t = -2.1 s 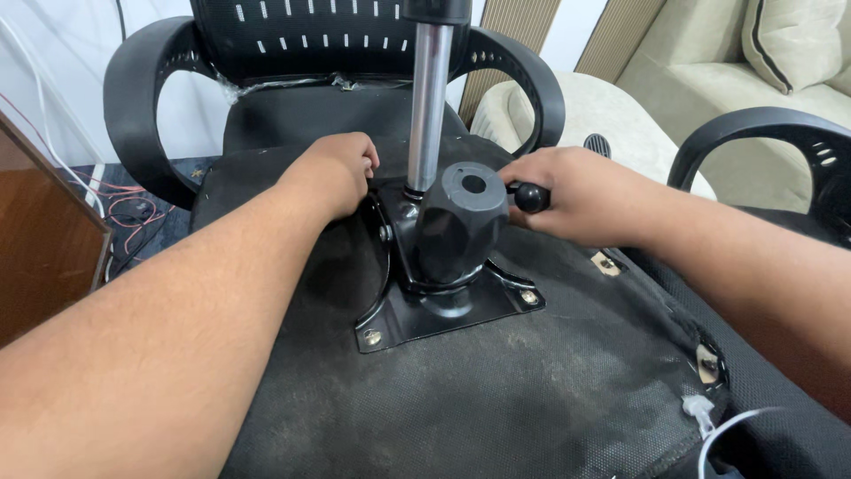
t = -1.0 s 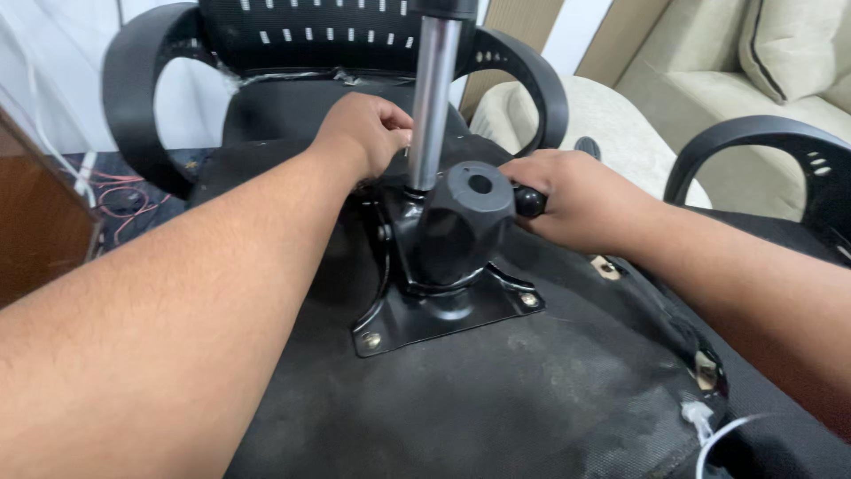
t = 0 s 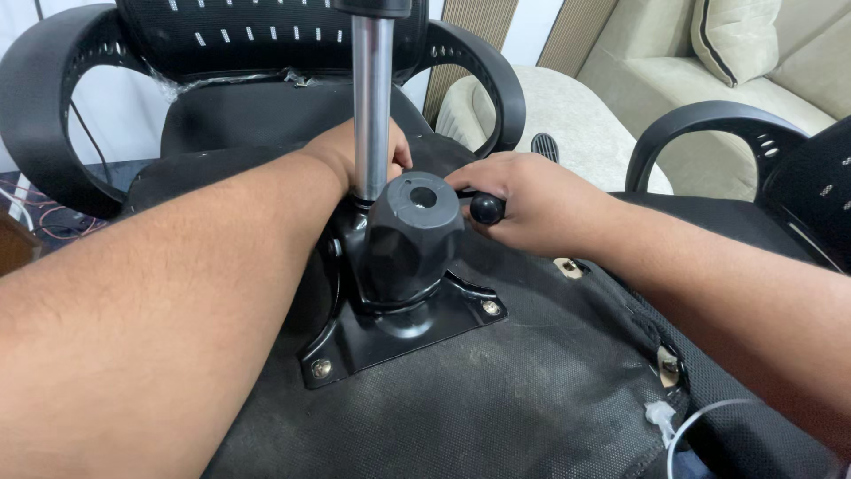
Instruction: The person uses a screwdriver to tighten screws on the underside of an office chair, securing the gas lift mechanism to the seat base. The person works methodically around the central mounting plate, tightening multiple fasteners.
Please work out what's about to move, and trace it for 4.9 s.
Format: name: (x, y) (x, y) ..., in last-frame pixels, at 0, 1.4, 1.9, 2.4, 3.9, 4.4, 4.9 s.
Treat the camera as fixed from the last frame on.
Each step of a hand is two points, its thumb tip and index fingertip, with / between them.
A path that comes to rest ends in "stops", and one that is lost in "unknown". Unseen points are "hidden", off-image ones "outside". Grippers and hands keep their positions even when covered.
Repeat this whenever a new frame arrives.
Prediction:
black-handled screwdriver: (487, 208) (483, 121) (480, 126) (480, 129) (485, 131) (435, 88) (419, 81)
left hand: (395, 171)/(407, 163) (393, 179)/(401, 172) (396, 178)/(399, 175) (394, 176)/(398, 176) (393, 175)/(395, 176) (393, 181)/(395, 164) (410, 160)/(412, 162)
right hand: (459, 220)/(442, 196) (505, 99)/(522, 76) (503, 114)/(517, 83) (511, 126)/(517, 88) (514, 123)/(521, 96) (459, 61)/(446, 44) (417, 15)/(429, 28)

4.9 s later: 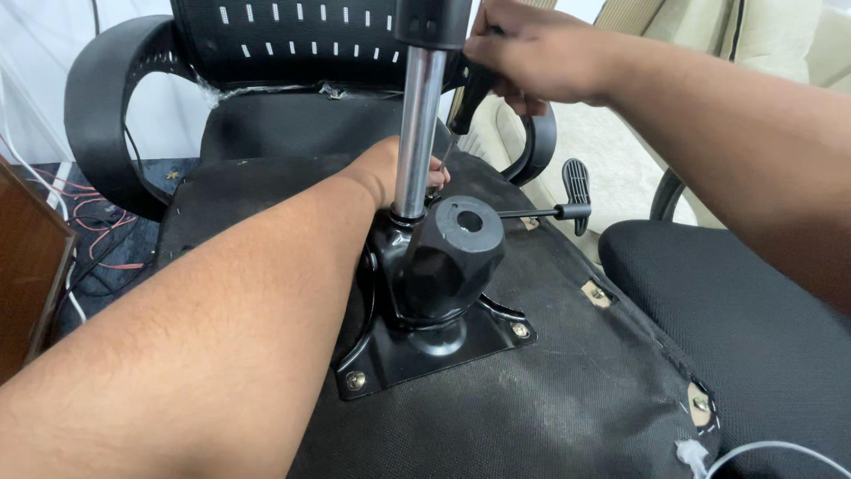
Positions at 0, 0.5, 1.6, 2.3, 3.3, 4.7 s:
black-handled screwdriver: (467, 106) (459, 111) (500, 129) (656, 185) (644, 207) (616, 242)
left hand: (447, 179)/(449, 181) (442, 186)/(447, 185) (419, 175)/(414, 178) (619, 34)/(576, 92) (558, 345)/(543, 240) (550, 330)/(549, 295)
right hand: (471, 44)/(480, 56) (462, 56)/(464, 41) (517, 107)/(526, 72) (718, 122)/(731, 105) (692, 154)/(709, 136) (688, 196)/(673, 202)

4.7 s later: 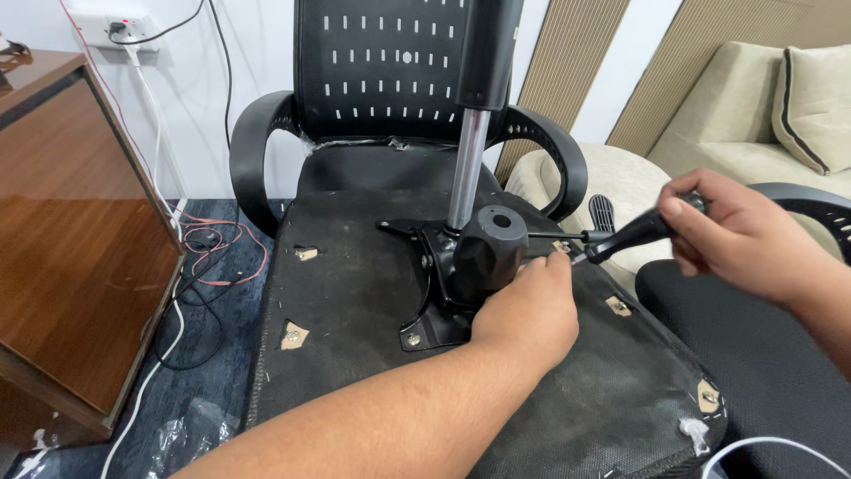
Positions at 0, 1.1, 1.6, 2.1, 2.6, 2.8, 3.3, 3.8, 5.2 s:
right hand: (663, 207)/(658, 215) (673, 236)/(646, 199) (669, 225)/(666, 226) (674, 243)/(674, 242) (682, 235)/(654, 199) (672, 233)/(673, 219) (665, 228)/(658, 216) (690, 227)/(663, 203) (677, 241)/(644, 209)

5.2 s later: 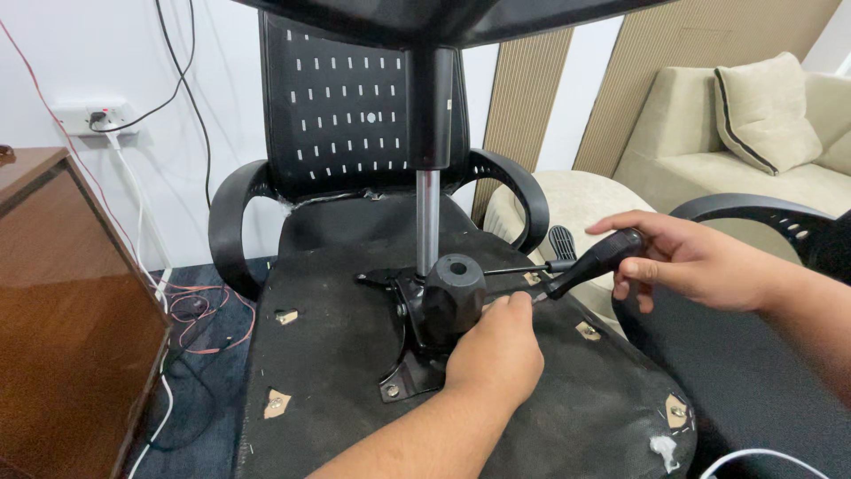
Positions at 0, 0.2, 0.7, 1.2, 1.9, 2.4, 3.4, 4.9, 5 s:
black-handled screwdriver: (569, 279) (572, 284) (572, 283) (573, 283) (572, 279) (576, 276) (592, 262) (593, 265) (603, 251)
left hand: (517, 333)/(521, 321) (519, 335)/(522, 321) (520, 336)/(522, 321) (520, 338)/(524, 320) (517, 335)/(519, 320) (519, 337)/(520, 320) (523, 330)/(519, 317) (247, 358)/(239, 352) (221, 385)/(211, 371)
right hand: (624, 266)/(593, 239) (622, 262)/(615, 256) (625, 261)/(610, 252) (625, 261)/(606, 251) (600, 252)/(594, 254) (614, 250)/(617, 250) (640, 224)/(620, 221) (626, 225)/(624, 198) (642, 207)/(645, 179)

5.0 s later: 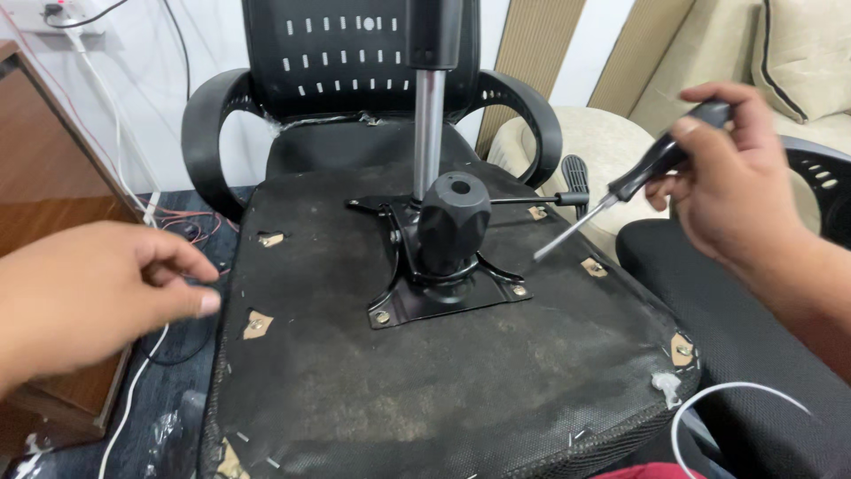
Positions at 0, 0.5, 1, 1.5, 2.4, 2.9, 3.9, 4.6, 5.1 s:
black-handled screwdriver: (630, 182) (524, 212) (367, 255) (327, 265) (268, 238) (291, 225) (251, 234) (265, 233) (231, 238)
left hand: (207, 307)/(196, 293) (245, 425)/(247, 349) (233, 435)/(235, 346) (231, 445)/(230, 343) (264, 298)/(265, 296) (271, 294)/(276, 292) (259, 301)/(262, 299) (263, 302)/(266, 298) (248, 263)/(263, 219)
right hand: (685, 130)/(693, 96) (594, 177)/(602, 125) (427, 233)/(426, 186) (379, 243)/(375, 188) (241, 210)/(247, 189) (265, 165)/(303, 161) (176, 200)/(210, 171) (226, 173)/(264, 156) (189, 170)/(226, 154)

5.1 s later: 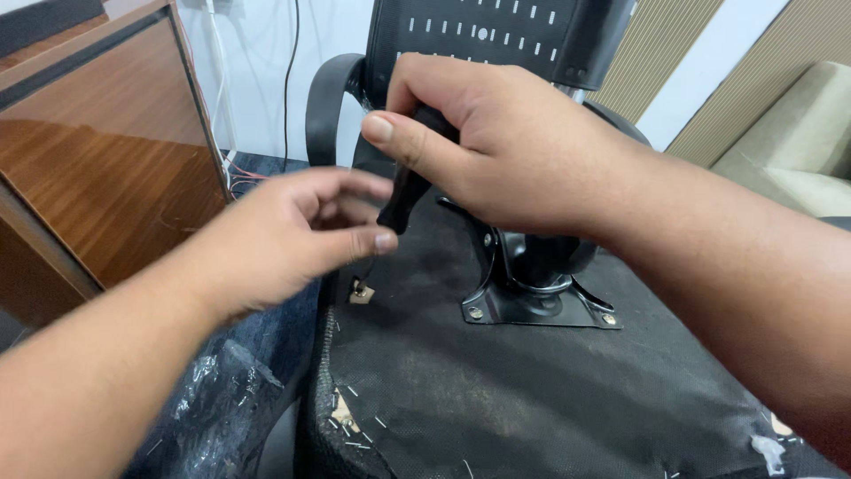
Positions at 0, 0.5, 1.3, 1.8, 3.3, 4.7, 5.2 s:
black-handled screwdriver: (398, 209) (392, 221) (384, 198) (411, 202) (369, 199) (400, 197) (398, 197)
left hand: (397, 235)/(407, 197) (415, 202)/(429, 201) (393, 202)/(389, 185) (402, 229)/(412, 202) (308, 196)/(331, 187) (392, 243)/(389, 223) (386, 243)/(388, 229)
right hand: (388, 138)/(409, 130) (379, 149)/(427, 137) (364, 157)/(368, 127) (411, 169)/(429, 125) (348, 129)/(365, 110) (378, 110)/(412, 95) (375, 111)/(409, 96)

